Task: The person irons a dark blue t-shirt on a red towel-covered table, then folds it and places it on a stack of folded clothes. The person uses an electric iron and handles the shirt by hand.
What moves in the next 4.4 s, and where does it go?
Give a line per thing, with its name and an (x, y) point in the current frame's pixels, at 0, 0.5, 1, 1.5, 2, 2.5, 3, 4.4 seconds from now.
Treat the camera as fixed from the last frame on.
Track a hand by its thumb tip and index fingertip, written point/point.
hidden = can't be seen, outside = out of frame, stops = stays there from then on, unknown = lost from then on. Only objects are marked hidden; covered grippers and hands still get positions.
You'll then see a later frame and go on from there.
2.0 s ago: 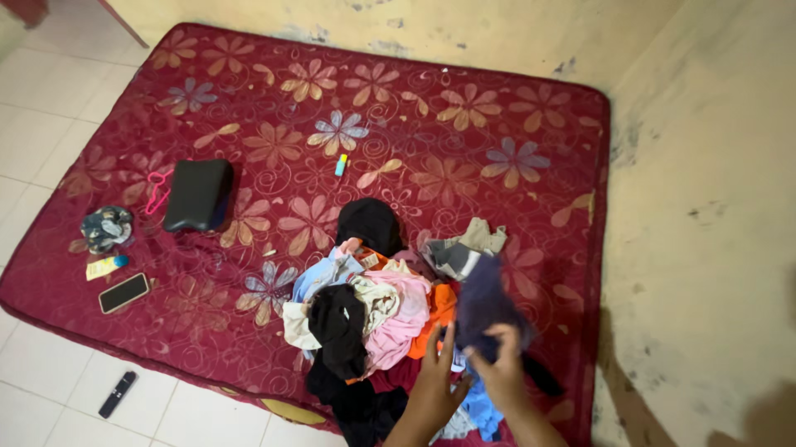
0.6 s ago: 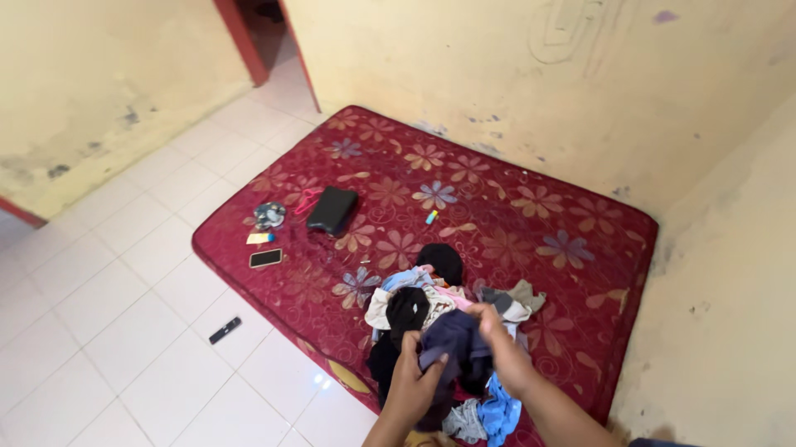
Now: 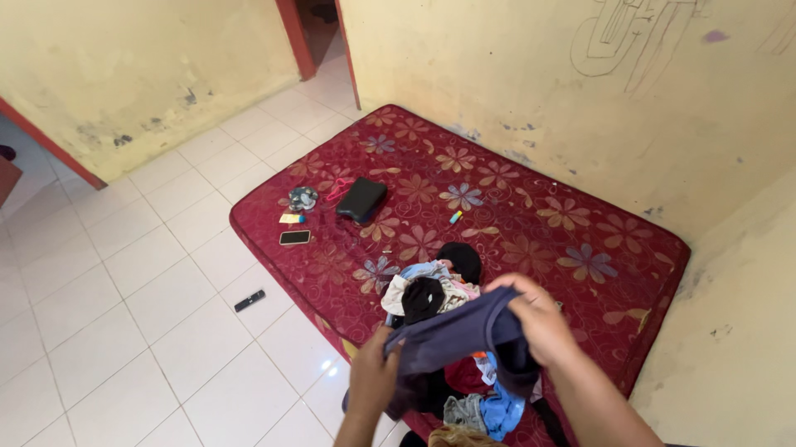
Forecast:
dark blue t-shirt: (454, 341) (459, 337) (430, 337) (366, 419) (183, 442) outside outside outside
left hand: (399, 341)/(395, 336) (370, 377)/(362, 375) (337, 404)/(344, 396) (327, 396)/(319, 383) outside outside outside outside
right hand: (503, 298)/(491, 291) (552, 261)/(539, 238) (493, 278)/(475, 261) (352, 378)/(341, 361) (193, 443)/(188, 427) outside/(87, 413) outside outside

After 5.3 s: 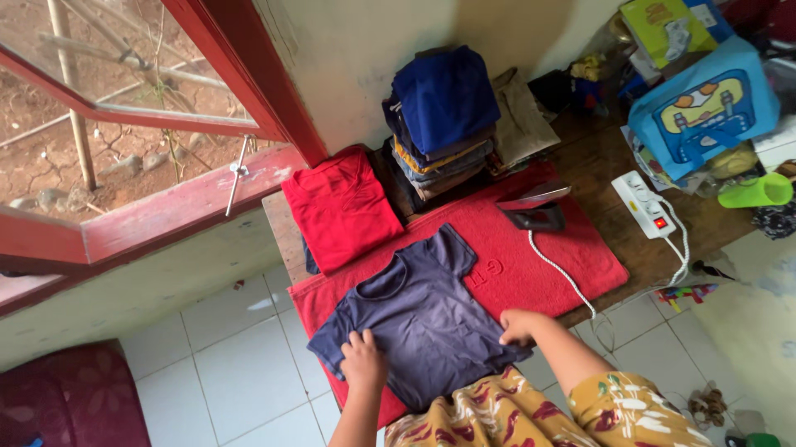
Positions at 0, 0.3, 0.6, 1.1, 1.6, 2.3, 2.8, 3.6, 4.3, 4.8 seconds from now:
dark blue t-shirt: (420, 328) (430, 315) (434, 311) (440, 305) (439, 307) (415, 293) (397, 291) stops
electric iron: (535, 209) (535, 209) (535, 209) (535, 209) (535, 209) (535, 209) (508, 194) (446, 251) (481, 235) (457, 224)
left hand: (382, 350)/(369, 333) (415, 307)/(405, 292) (440, 240)/(430, 232) (442, 230)/(441, 223) (413, 242)/(407, 231) (447, 295)/(436, 259) (407, 305)/(384, 278) (425, 316)/(400, 265) (428, 317)/(402, 267) (423, 306)/(402, 266)
right hand: (495, 339)/(502, 329) (465, 258)/(474, 255) (456, 268)/(467, 263) (472, 288)/(468, 281) (453, 261)/(445, 240) (453, 263)/(448, 242) (503, 215)/(511, 210) (444, 253)/(454, 241) (480, 225)/(498, 224) (454, 218)/(471, 213)

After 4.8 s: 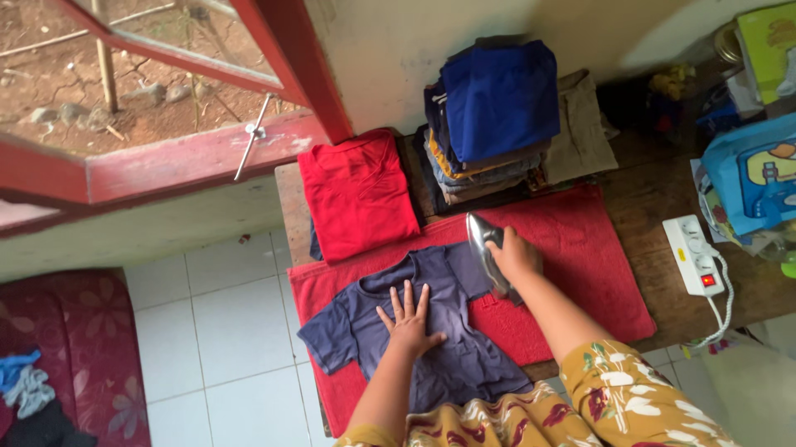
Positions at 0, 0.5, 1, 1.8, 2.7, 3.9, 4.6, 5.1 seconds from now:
electric iron: (493, 255) (453, 278) (444, 279) (471, 256) (484, 270) (513, 245) (494, 274) (661, 267)
left hand: (444, 336)/(424, 288) (384, 273)/(379, 269) (387, 287)/(382, 274) (418, 361)/(400, 296) (421, 363)/(403, 296) (417, 362)/(399, 296) (421, 372)/(404, 304) (418, 364)/(401, 332)
right hand: (487, 242)/(506, 237) (458, 283)/(470, 268) (447, 279)/(462, 264) (472, 246)/(488, 234) (481, 270)/(498, 259) (509, 231)/(530, 229) (478, 266)/(495, 259) (606, 254)/(624, 252)

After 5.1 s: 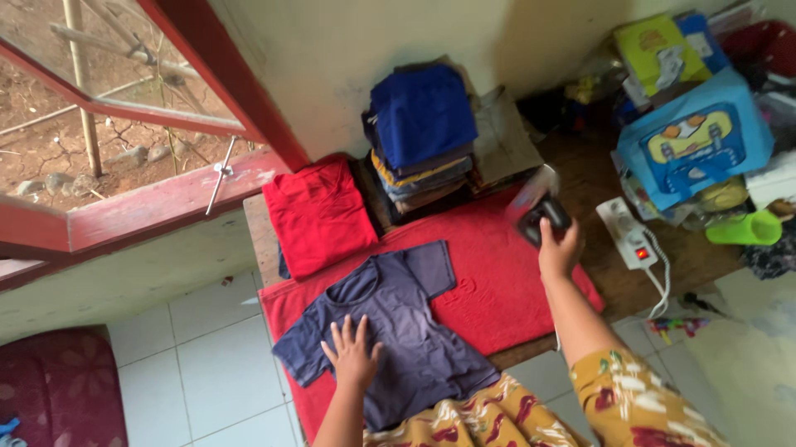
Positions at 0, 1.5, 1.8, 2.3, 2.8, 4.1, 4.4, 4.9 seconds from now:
dark blue t-shirt: (383, 335) (435, 311) (462, 301) (455, 289) (453, 272) (465, 324) stops
electric iron: (539, 209) (535, 196) (535, 196) (535, 196) (535, 196) (553, 187) (523, 269) (496, 271)
left hand: (381, 344)/(362, 316) (492, 337)/(486, 323) (492, 337)/(494, 319) (408, 324)/(402, 332) (413, 328)/(406, 329) (375, 320)/(350, 318) (370, 317)/(360, 322) (366, 326)/(356, 332)
right hand: (543, 217)/(560, 213) (506, 250)/(507, 244) (553, 258)/(559, 248) (504, 284)/(512, 278) (523, 294)/(526, 275) (540, 208)/(547, 197) (503, 267)/(519, 260) (486, 272)/(501, 269)

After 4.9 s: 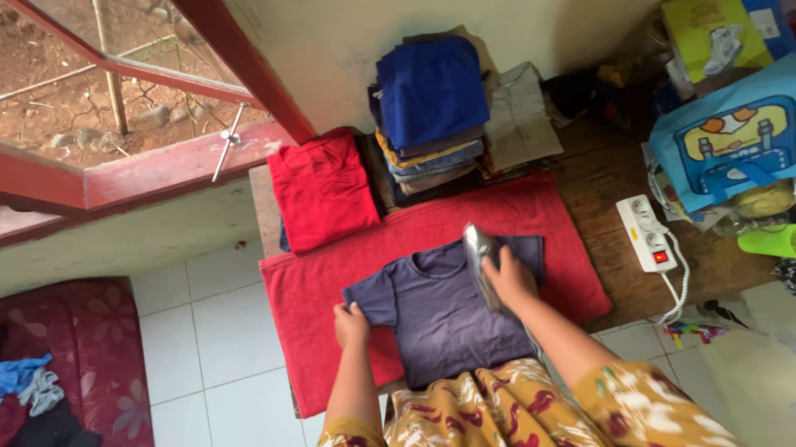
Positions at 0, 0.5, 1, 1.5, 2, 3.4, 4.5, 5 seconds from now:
dark blue t-shirt: (453, 313) (466, 301) (476, 293) (483, 291) (494, 282) stops
electric iron: (485, 264) (415, 286) (394, 289) (375, 289) (371, 294) (404, 281) (383, 284) (375, 283)
left hand: (353, 300)/(343, 304) (360, 290)/(355, 293) (370, 288)/(367, 295) (371, 276)/(369, 283) (376, 279)/(374, 285) (408, 306)/(409, 315) stops
right hand: (481, 260)/(497, 259) (433, 274)/(450, 267) (429, 271)/(446, 260) (420, 281)/(437, 270) (415, 288)/(424, 270) (456, 288)/(453, 273) (423, 281)/(430, 266) (415, 277)/(421, 261)

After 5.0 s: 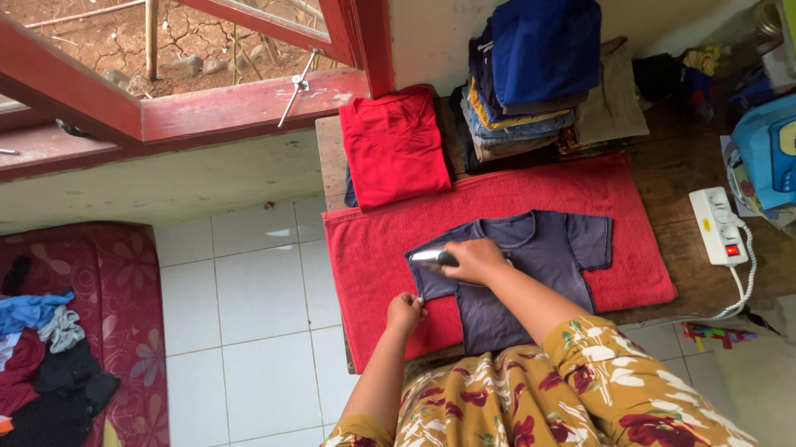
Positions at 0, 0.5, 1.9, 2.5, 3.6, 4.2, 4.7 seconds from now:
dark blue t-shirt: (517, 281) (515, 286) (513, 296) (513, 305) (519, 310) stops
electric iron: (450, 264) (458, 262) (472, 281) (499, 310) (530, 330) (537, 309) (536, 281)
left hand: (421, 298)/(422, 304) (420, 299)/(420, 304) (400, 268)/(391, 265) (389, 271)/(379, 272) (408, 290)/(390, 277) (484, 331)/(469, 294) (485, 332)/(470, 293)
right hand: (446, 270)/(452, 255) (453, 263)/(466, 252) (466, 274)/(482, 265) (499, 318)/(510, 303) (526, 340)/(534, 323) (536, 309)/(548, 300) (528, 283)/(554, 261)

